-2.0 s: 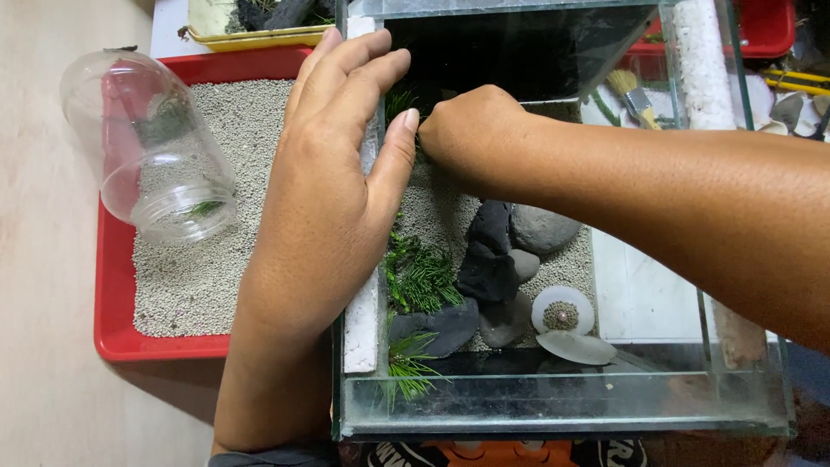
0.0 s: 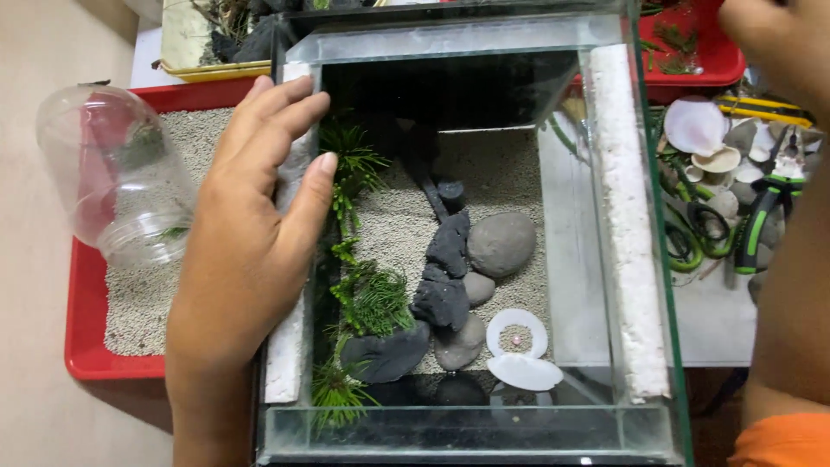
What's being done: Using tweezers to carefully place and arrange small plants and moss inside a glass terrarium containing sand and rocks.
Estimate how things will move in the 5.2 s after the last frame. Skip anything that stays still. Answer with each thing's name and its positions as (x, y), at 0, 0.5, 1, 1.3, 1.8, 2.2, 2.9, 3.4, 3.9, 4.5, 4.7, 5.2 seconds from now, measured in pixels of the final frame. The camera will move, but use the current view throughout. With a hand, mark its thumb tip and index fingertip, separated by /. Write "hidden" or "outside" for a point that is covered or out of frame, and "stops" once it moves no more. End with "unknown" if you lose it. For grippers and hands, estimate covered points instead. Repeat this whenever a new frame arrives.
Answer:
metal tweezers: hidden (667, 21) (672, 20) (646, 26) (573, 43) (430, 75) (458, 134) (441, 171) (431, 177) stops
small green plant sprig: hidden hidden hidden (691, 8) (572, 47) (343, 122) (360, 154) (382, 173) (385, 177) stops
left hand: (324, 160)/(328, 96) (327, 160)/(332, 100) (324, 165)/(329, 104) (328, 163)/(332, 105) (319, 168)/(333, 116) (345, 177)/(352, 125) (363, 169)/(379, 151) (381, 182)/(395, 179) (387, 184)/(399, 178) stops

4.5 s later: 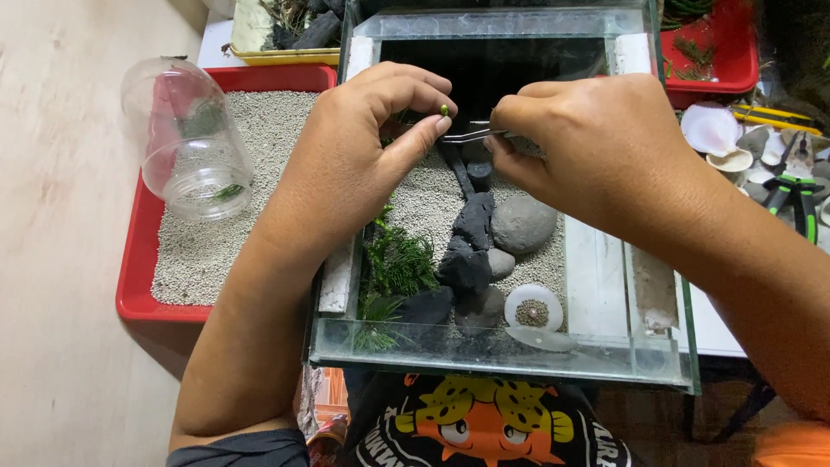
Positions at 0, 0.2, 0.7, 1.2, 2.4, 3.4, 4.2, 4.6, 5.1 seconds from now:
metal tweezers: (472, 132) (472, 132) (473, 132) (472, 133) (459, 160) (496, 116) (485, 116) (483, 117) hidden
small green plant sprig: (445, 112) (445, 112) (445, 113) (445, 114) (441, 145) (470, 87) (469, 99) (465, 97) hidden
left hand: (447, 117)/(454, 118) (446, 118)/(456, 115) (446, 118)/(454, 118) (446, 118)/(454, 119) (408, 78)/(381, 8) (428, 132)/(447, 90) (432, 135)/(451, 103) (420, 118)/(433, 61) (406, 105)/(410, 26)
right hand: (499, 133)/(527, 141) (497, 133)/(526, 141) (498, 134)/(526, 141) (498, 135)/(526, 141) (494, 160)/(488, 167) (537, 119)/(560, 135) (525, 124)/(540, 137) (518, 124)/(530, 135) (471, 149)/(479, 156)

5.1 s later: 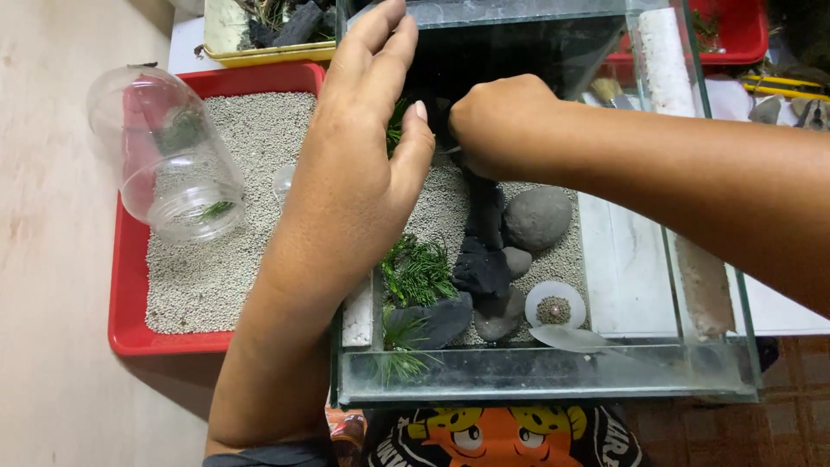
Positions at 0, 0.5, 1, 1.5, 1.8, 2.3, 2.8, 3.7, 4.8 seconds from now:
right hand: (476, 143)/(483, 149) (460, 154)/(468, 161) (463, 156)/(464, 161) (460, 156)/(460, 160) (456, 158)/(458, 161) (454, 157)/(457, 159) (453, 157)/(459, 161) (458, 162)/(460, 163) (463, 169)/(458, 163)

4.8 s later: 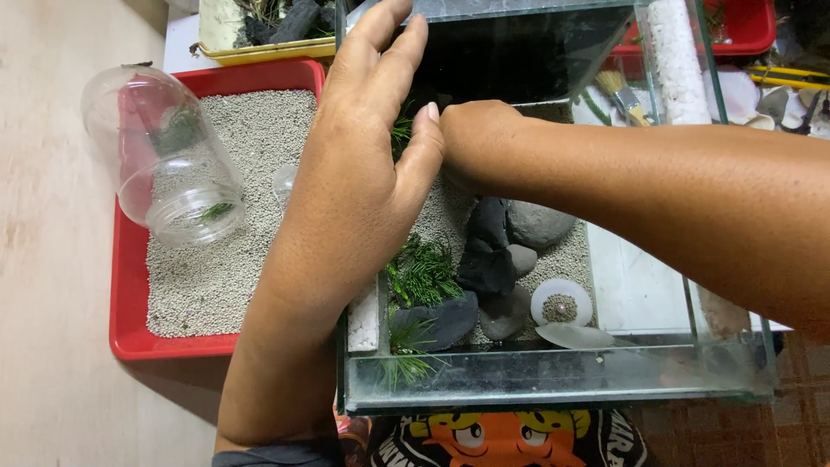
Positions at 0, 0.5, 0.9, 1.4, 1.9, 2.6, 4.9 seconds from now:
left hand: (430, 111)/(426, 17) (426, 108)/(423, 14) (430, 110)/(425, 15) (429, 110)/(425, 17) (429, 112)/(425, 20) (430, 110)/(426, 16) (474, 106)/(480, 85)
right hand: (466, 167)/(461, 161) (467, 162)/(462, 160) (464, 143)/(474, 147) (460, 145)/(460, 145) (463, 145)/(463, 147) (468, 146)/(468, 149) outside

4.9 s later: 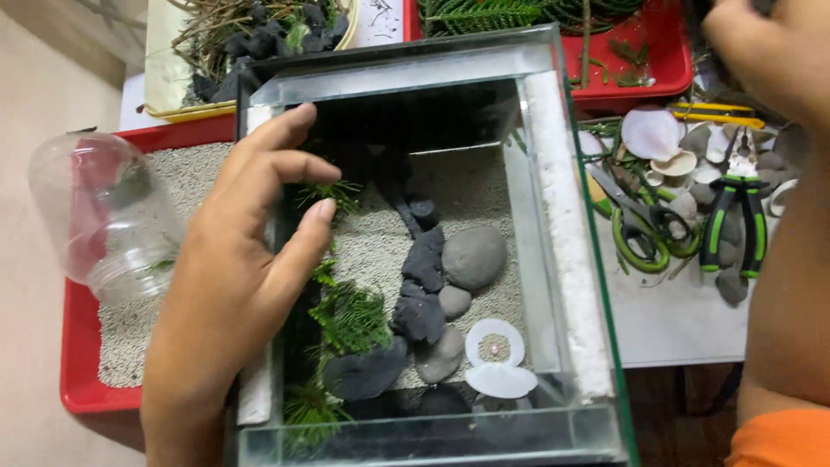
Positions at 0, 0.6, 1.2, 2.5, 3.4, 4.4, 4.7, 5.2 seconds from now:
metal tweezers: hidden (600, 41) hidden (364, 128) (385, 199) (376, 202) stops
small green plant sprig: hidden hidden (633, 9) (268, 167) (311, 185) (316, 188) stops
left hand: (327, 209)/(336, 186) (336, 209)/(344, 166) (337, 217)/(347, 171) (275, 199)/(276, 182) (321, 202)/(328, 190) (325, 206)/(335, 191) stops
right hand: outside/(750, 24) (602, 70)/(605, 51) (634, 26)/(645, 9) (307, 187)/(322, 180) (417, 209)/(441, 212) (409, 205)/(434, 210) stops

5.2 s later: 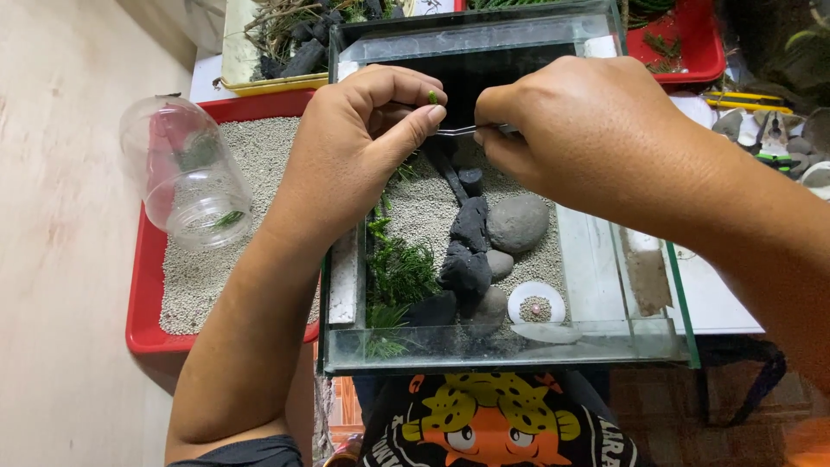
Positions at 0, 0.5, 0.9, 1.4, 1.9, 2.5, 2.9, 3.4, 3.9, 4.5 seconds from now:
metal tweezers: (460, 131) (461, 132) (460, 132) (463, 116) (471, 118) (471, 134) (471, 138) (471, 138) (470, 139) (466, 131)
small green plant sprig: (433, 97) (434, 99) (435, 99) (445, 91) (451, 89) (447, 105) (450, 110) stops
left hand: (440, 112)/(445, 104) (440, 112)/(445, 103) (442, 115)/(446, 103) (386, 65)/(381, 18) (445, 126)/(446, 97) (450, 121)/(446, 126) (450, 125)/(448, 128) (454, 126)/(451, 129) (453, 127)/(453, 128) (427, 87)/(403, 29)
right hand: (490, 129)/(511, 138) (492, 131)/(513, 138) (491, 131)/(513, 139) (495, 130)/(502, 132) (502, 129)/(512, 138) (505, 143)/(528, 148) (505, 145)/(529, 154) (500, 144)/(526, 150) (500, 145)/(525, 152) (491, 137)/(516, 147)

